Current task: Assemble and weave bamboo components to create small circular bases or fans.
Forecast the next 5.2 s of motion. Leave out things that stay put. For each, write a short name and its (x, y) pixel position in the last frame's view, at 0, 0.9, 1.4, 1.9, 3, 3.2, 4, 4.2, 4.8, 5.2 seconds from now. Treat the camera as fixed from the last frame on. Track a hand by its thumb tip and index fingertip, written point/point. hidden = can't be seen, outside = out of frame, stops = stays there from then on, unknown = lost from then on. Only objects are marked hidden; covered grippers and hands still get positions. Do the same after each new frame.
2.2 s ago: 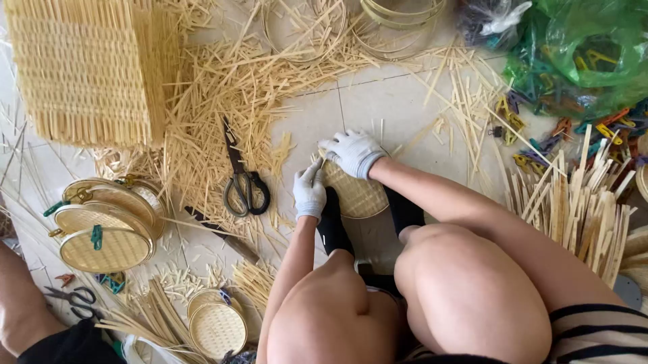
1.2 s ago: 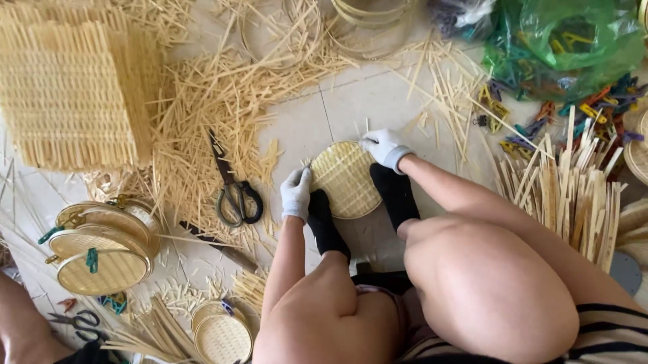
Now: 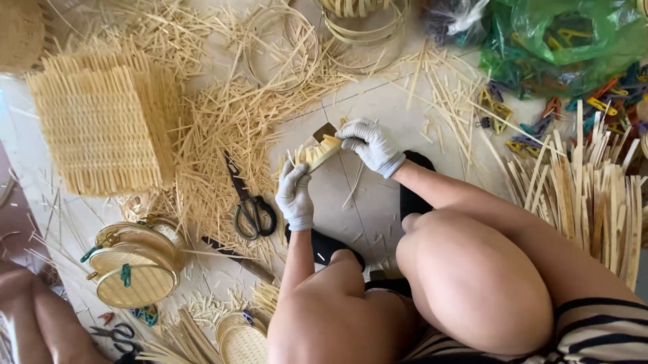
round woven bamboo tray: (318, 155) (329, 164) (324, 157) (336, 150) (353, 158) (322, 128) (330, 157) (326, 166) (337, 180) (336, 172)
wooden disc mold with block handle: (324, 136) hidden hidden (332, 150) (352, 160) (318, 128) (329, 156) (324, 163) (328, 175) (325, 174)
large black scissors: (247, 201) (247, 201) (247, 201) (247, 201) (247, 201) (247, 201) (241, 206) (246, 218) (302, 228) (327, 205)
left hand: (308, 175)/(302, 166) (283, 182)/(281, 166) (299, 175)/(286, 156) (332, 189)/(333, 179) outside outside (105, 216)/(112, 208) (254, 226)/(247, 225) (313, 255)/(306, 249) (324, 225)/(317, 219)
right hand: (345, 145)/(340, 134) (363, 132)/(358, 142) (354, 142)/(360, 111) (360, 173)/(358, 174) (337, 177)/(329, 144) (314, 154)/(310, 110) (369, 164)/(359, 159) (360, 164)/(357, 163) (349, 174)/(332, 164) (346, 171)/(328, 165)

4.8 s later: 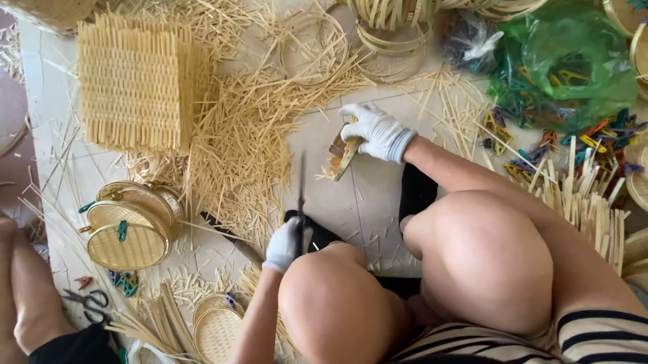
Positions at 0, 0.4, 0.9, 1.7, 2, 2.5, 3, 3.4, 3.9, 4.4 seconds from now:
round woven bamboo tray: (346, 155) (346, 148) (352, 141) (348, 146) (355, 138) (354, 138) (352, 147) (354, 143) (360, 136) (362, 130)
wooden disc mold with block handle: (339, 149) (336, 148) (338, 145) (343, 131) (345, 129) (340, 140) (338, 143) (341, 140) (348, 132) (346, 132)
large black scissors: (300, 210) (326, 192) (326, 204) (334, 198) (330, 198) (330, 200) (328, 200) (328, 197) (329, 198) (335, 192)
left hand: (310, 229)/(303, 225) (325, 201)/(318, 197) (320, 214)/(318, 213) (331, 204)/(326, 198) (335, 215)/(325, 209) (327, 212)/(323, 209) (326, 215)/(323, 209) (325, 211)/(321, 204) (326, 206)/(320, 203) (331, 204)/(330, 193)
right hand: (358, 151)/(345, 138) (356, 149)/(341, 139) (365, 154)/(354, 110) (360, 158)/(346, 123) (366, 147)/(352, 123) (354, 165)/(351, 114) (358, 160)/(354, 126) (358, 156)/(351, 121) (360, 153)/(354, 101) (361, 153)/(357, 106)

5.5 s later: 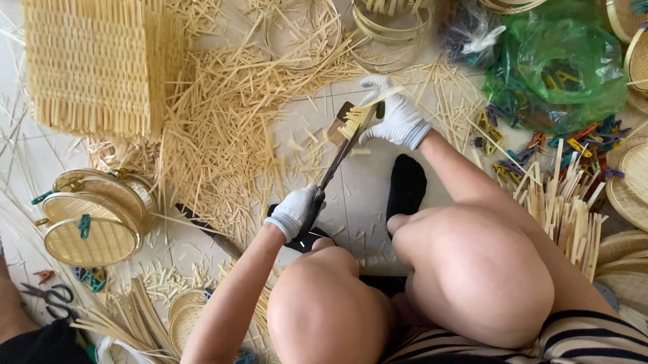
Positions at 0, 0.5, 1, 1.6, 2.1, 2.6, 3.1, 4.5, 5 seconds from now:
round woven bamboo tray: (359, 122) (356, 128) (350, 139) (353, 147) (352, 139) (354, 142) (356, 140) (347, 144) (343, 163)
wooden disc mold with block handle: (343, 123) (343, 123) (337, 133) (338, 142) (340, 132) (344, 132) (344, 132) (346, 148) (345, 173)
large black scissors: (321, 187) (320, 185) (319, 186) (321, 189) (318, 194) (326, 191) (322, 186) (241, 170) (262, 154)
left hand: (324, 202)/(315, 199) (317, 203)/(315, 203) (319, 196)/(311, 194) (312, 208)/(310, 197) (318, 215)/(306, 213) (316, 208)/(315, 206) (321, 205)/(309, 202) (266, 167)/(255, 159) (317, 146)/(322, 146)
right hand: (359, 146)/(362, 86) (354, 154)/(357, 90) (349, 156)/(359, 98) (359, 154)/(357, 130) (361, 151)/(356, 127) (360, 152)/(365, 121) (355, 153)/(359, 117) (374, 154)/(367, 123) (349, 140)/(352, 144)

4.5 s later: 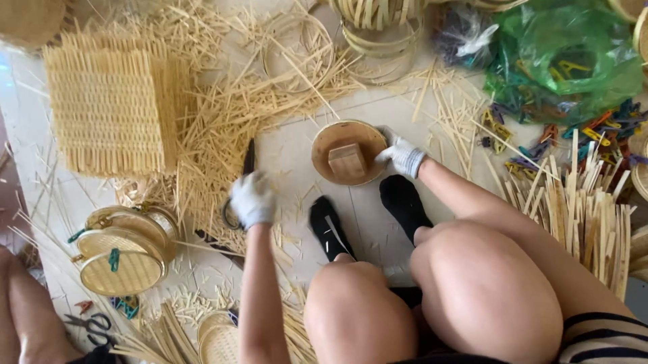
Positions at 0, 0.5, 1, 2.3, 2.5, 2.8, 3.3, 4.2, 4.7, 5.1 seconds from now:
round woven bamboo tray: (349, 153) (347, 172) (346, 176) (346, 184) (349, 179) (352, 180) (351, 164) (349, 172) (353, 187) (347, 188)
wooden disc mold with block handle: (348, 158) (348, 184) (347, 189) (245, 166) (239, 173) stops
left hand: (272, 183)/(262, 176) (320, 159)/(326, 157) (322, 159)/(328, 162) (263, 164)/(221, 165) (261, 172)/(238, 157) (330, 153)/(327, 151) (315, 153)/(314, 147) (314, 158)/(313, 157) (324, 168)/(321, 166) (320, 166)/(316, 165)
right hand: (377, 160)/(367, 130) (350, 150)/(354, 153) (349, 149)/(351, 156) (358, 149)/(356, 149) (351, 143)/(350, 145) (347, 148)/(345, 146) (370, 139)/(368, 136) (373, 151)/(374, 147) (345, 155)/(346, 154) (368, 166)/(373, 164)

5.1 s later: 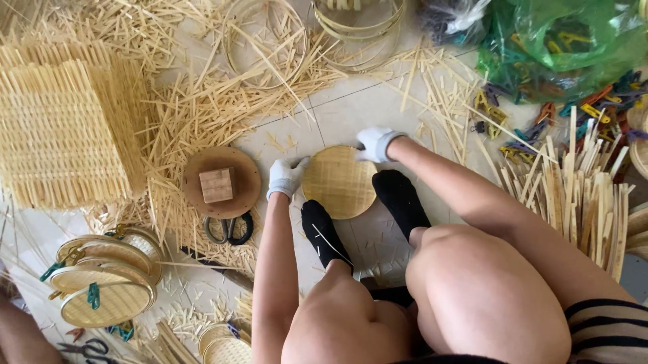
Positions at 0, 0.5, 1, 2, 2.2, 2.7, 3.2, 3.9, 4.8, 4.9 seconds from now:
long thin bamboo strip: hidden hidden hidden hidden hidden hidden hidden (382, 126) (386, 139) (386, 140)
left hand: (308, 160)/(304, 158) (315, 154)/(310, 152) (308, 170)/(307, 167) (308, 171)/(305, 165) (309, 172)/(306, 167) (314, 173)/(309, 167) (312, 176)/(307, 170) (309, 181)/(306, 172) (314, 172)/(310, 172) (314, 171)/(310, 173)
right hand: (361, 156)/(366, 153) (336, 148)/(331, 144) (342, 143)/(347, 142) (338, 139)/(340, 138) (341, 140)/(344, 139) (553, 214)/(586, 213) (574, 239)/(580, 232) (366, 134)/(358, 138) (338, 154)/(339, 148) (337, 153)/(338, 148)

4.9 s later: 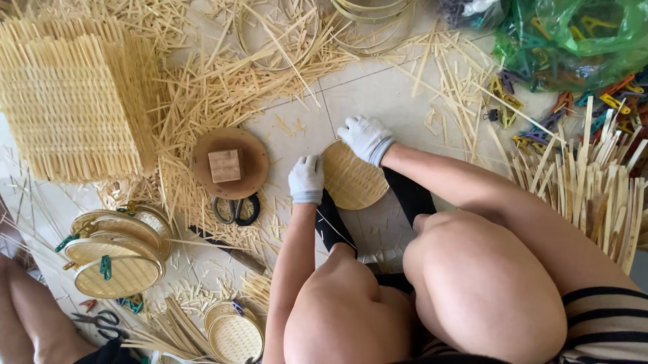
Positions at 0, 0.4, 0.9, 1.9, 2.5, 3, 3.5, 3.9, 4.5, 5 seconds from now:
round woven bamboo tray: (353, 174) (351, 176) (353, 174) (356, 170) (358, 171) (355, 172) (354, 170) (366, 150) (364, 155) (360, 164)
long thin bamboo strip: (393, 126) (391, 141) (395, 144) (400, 137) (399, 137) (365, 135) (360, 132) (330, 130) (350, 126) (339, 136)
yellow clothespin: hidden hidden hidden hidden hidden (339, 138) (333, 133) (327, 165) (330, 180) (341, 198)
left hand: (320, 157)/(316, 160) (314, 168)/(314, 160) (317, 165)/(316, 160) (325, 150)/(322, 153) (328, 148)/(326, 153) (324, 151)/(322, 154) (324, 152)/(322, 158) (319, 151)/(321, 150) (330, 158)/(328, 161) (329, 173)/(314, 172)
right hand: (344, 139)/(345, 135) (344, 139)/(345, 136) (341, 138)/(343, 137) (486, 88)/(489, 79) (493, 97)/(515, 84) (346, 137)/(346, 128) (368, 144)/(366, 129) (342, 125)/(342, 124) (376, 117)/(378, 115) (354, 132)/(354, 127)

